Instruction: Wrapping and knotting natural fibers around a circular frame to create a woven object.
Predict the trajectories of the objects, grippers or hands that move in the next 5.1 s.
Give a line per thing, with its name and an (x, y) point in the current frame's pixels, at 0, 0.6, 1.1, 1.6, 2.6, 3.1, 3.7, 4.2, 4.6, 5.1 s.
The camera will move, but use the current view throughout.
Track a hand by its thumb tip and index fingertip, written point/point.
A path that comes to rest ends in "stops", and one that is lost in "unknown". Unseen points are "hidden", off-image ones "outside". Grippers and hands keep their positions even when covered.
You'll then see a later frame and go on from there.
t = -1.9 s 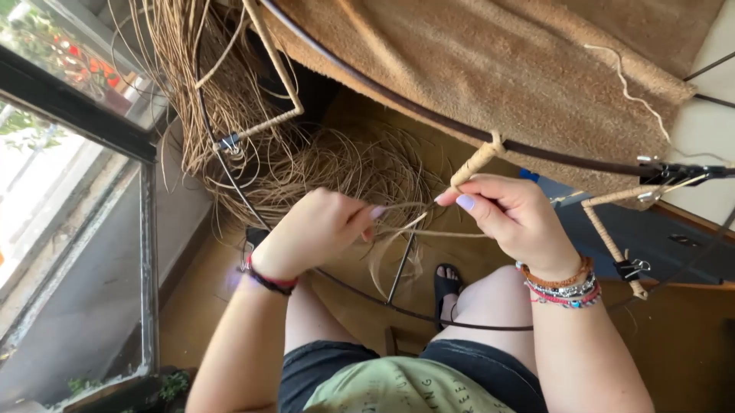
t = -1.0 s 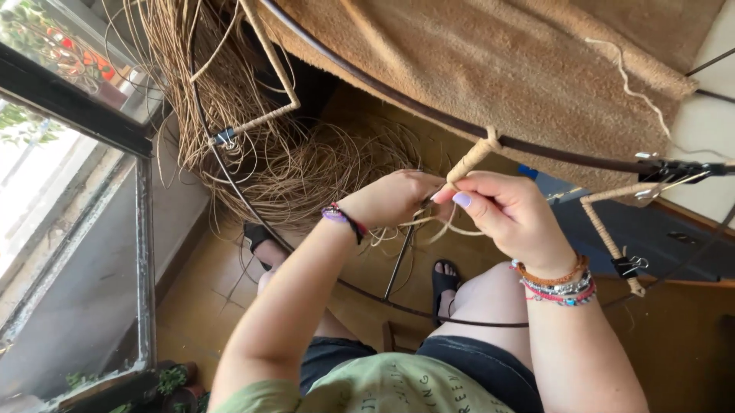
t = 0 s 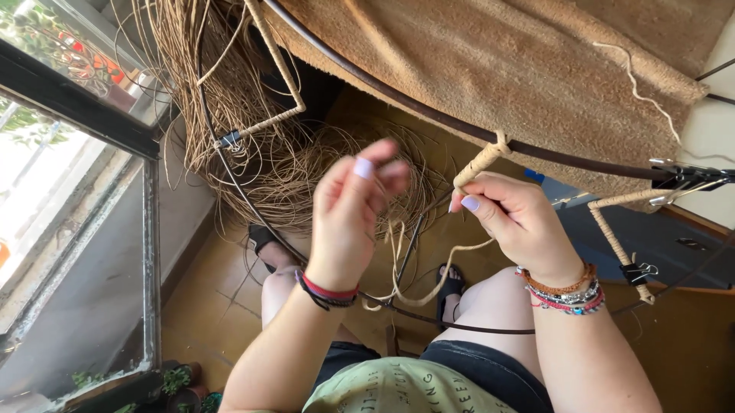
beige fiber strand: (436, 281) (427, 254) (426, 261) (416, 269) (465, 211) (445, 215) (422, 223) (412, 248) (430, 264) (426, 229)
left hand: (366, 166)/(374, 188) (386, 271)/(394, 276) (393, 290)/(407, 292) (396, 302)/(379, 301) (454, 203)/(462, 157) (438, 239)/(436, 250) (450, 354)/(425, 344) (353, 226)/(298, 159) (400, 199)/(383, 211) (402, 223)/(372, 221)
right hand: (465, 192)/(452, 201) (463, 194)/(450, 202) (462, 191)/(452, 206) (463, 194)/(451, 207) (501, 154)/(505, 157) (464, 190)/(457, 177) (476, 214)/(452, 193) (479, 208)/(450, 197) (480, 207)/(457, 197) (480, 207)/(460, 197)

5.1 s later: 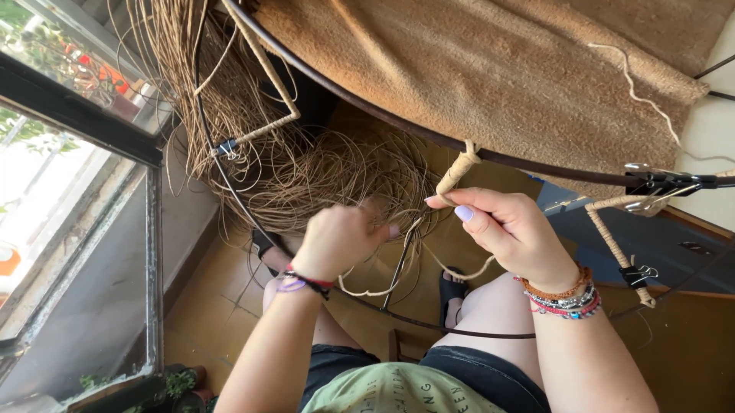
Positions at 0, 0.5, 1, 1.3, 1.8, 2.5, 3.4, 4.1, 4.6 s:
beige fiber strand: (418, 235) (409, 225) (420, 237) (453, 229) (427, 213) (400, 226) (452, 240) (414, 235) (399, 212)
left hand: (396, 229)/(367, 227) (289, 185)/(333, 199) (437, 279)/(418, 236) (426, 261)/(432, 176) (431, 238)/(408, 246) (308, 237)/(292, 259) (449, 201)/(467, 188) (467, 372)/(454, 352) (304, 266)/(282, 225)
right hand: (470, 213)/(450, 204) (468, 213)/(448, 204) (466, 215)/(444, 209) (498, 187)/(490, 188) (461, 175)/(451, 162) (456, 208)/(440, 208) (487, 169)/(481, 174) (454, 238)/(433, 205) (460, 211)/(440, 206)

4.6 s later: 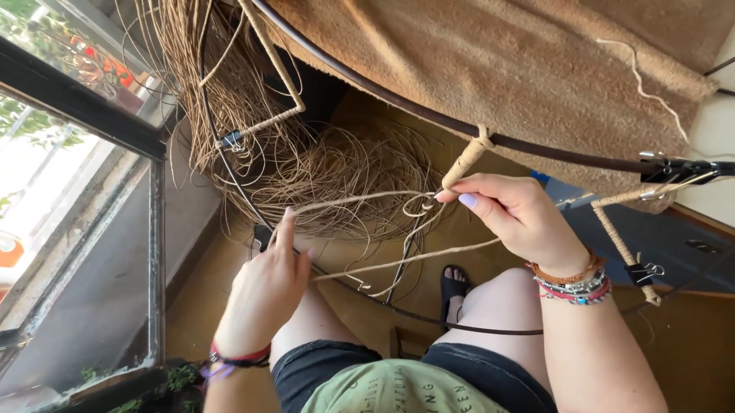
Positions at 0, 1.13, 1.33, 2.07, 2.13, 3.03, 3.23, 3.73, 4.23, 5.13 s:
beige fiber strand: (404, 198) (419, 212) (413, 203) (443, 214) (445, 211) (427, 209) (416, 213) (430, 206) (432, 206) (459, 207)
left hand: (308, 253)/(287, 212) (406, 321)/(416, 317) (362, 255)/(354, 222) (456, 188)/(449, 172) (451, 190)/(438, 174) (467, 342)/(475, 321) (418, 274)/(420, 261) (450, 202)/(449, 162) (436, 231)/(427, 234) (449, 193)/(465, 166)
right hand: (466, 197)/(447, 192) (459, 203)/(436, 194) (461, 199)/(438, 195) (452, 147)/(448, 156) (443, 147)/(440, 153) (459, 199)/(443, 196) (459, 194)/(443, 195) (472, 181)/(466, 178) (462, 180)/(455, 174) (482, 168)/(478, 169)

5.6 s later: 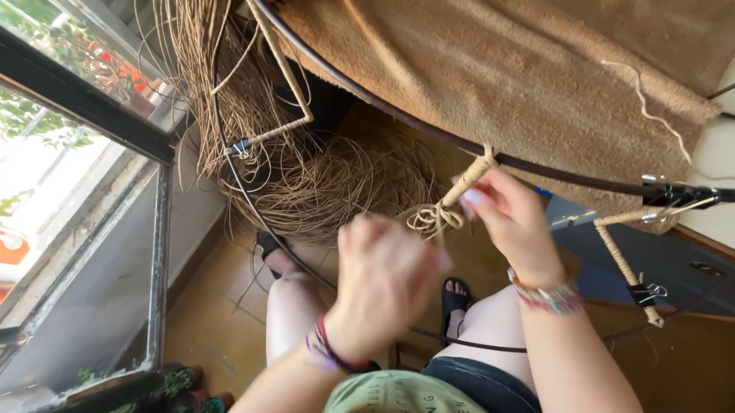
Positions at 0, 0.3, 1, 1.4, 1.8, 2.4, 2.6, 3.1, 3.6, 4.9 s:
beige fiber strand: (436, 220) (428, 227) (452, 221) (441, 219) (436, 225) (430, 222) (423, 220) (432, 221) (431, 220) (431, 230)
black binder clip: (663, 194) (663, 194) (663, 194) (663, 194) (663, 194) (663, 194) (663, 194) (663, 194) (663, 194) (574, 211)
left hand: (444, 260)/(427, 266) (499, 333)/(497, 277) (450, 212)/(453, 201) (439, 207)/(440, 190) (455, 302)/(440, 297) (434, 240)/(434, 211) (450, 214)/(461, 189) (453, 265)/(441, 254) (434, 235)/(440, 200) (439, 211)/(430, 208)
right hand: (470, 192)/(457, 186) (462, 226)/(439, 215) (474, 248)/(463, 240) (447, 170)/(440, 177) (464, 228)/(446, 225) (467, 228)/(457, 224) (482, 192)/(478, 195) (466, 191)/(455, 202) (472, 212)/(474, 211) (557, 228)/(566, 228)

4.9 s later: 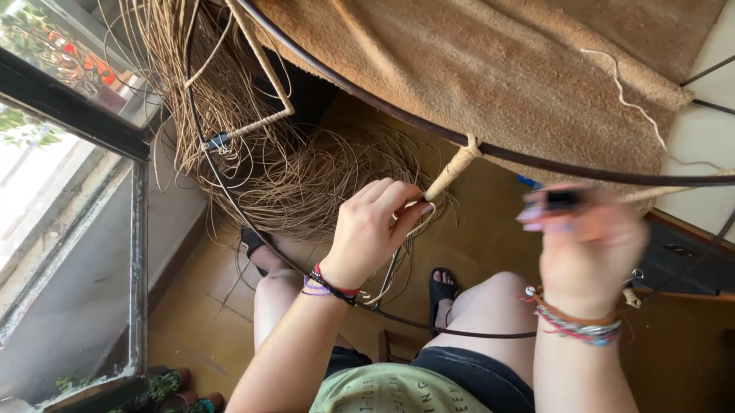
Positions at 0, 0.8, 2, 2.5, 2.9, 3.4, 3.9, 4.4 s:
beige fiber strand: (419, 224) (410, 214) (412, 210) (405, 209) (414, 210) (406, 216) (405, 210) (454, 225)
black binder clip: (560, 201) (426, 201) stops
left hand: (427, 204)/(418, 201) (416, 213)/(398, 177) (390, 277)/(385, 275) (372, 230)/(374, 232) (411, 243)/(411, 234) (355, 197)/(344, 210) (342, 201)/(338, 208) (455, 282)/(459, 257)
right hand: (544, 218)/(552, 218) (444, 202)/(442, 183) (440, 225)/(426, 229) (435, 244)/(423, 226) (402, 253)/(394, 265) (459, 213)/(439, 222) (481, 226)/(455, 229) (425, 268)/(413, 265)

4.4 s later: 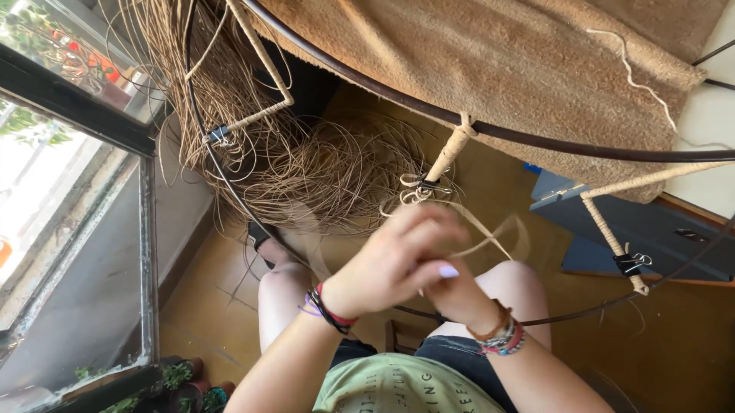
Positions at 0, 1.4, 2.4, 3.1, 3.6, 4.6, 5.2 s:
beige fiber strand: (454, 212) (424, 208) (419, 217) (412, 219) (424, 224) (427, 219) (402, 199)
left hand: (453, 269)/(458, 244) (417, 280)/(417, 271) (383, 218)/(386, 208) (393, 243)/(386, 243) (416, 250)/(413, 248) (426, 249)/(417, 250) (400, 248)/(405, 248)
right hand: (426, 257)/(415, 254) (438, 282)/(424, 243) (464, 236)/(455, 230) (454, 244)/(459, 206) (456, 240)/(462, 205) (445, 250)/(449, 222) (449, 266)/(456, 227)

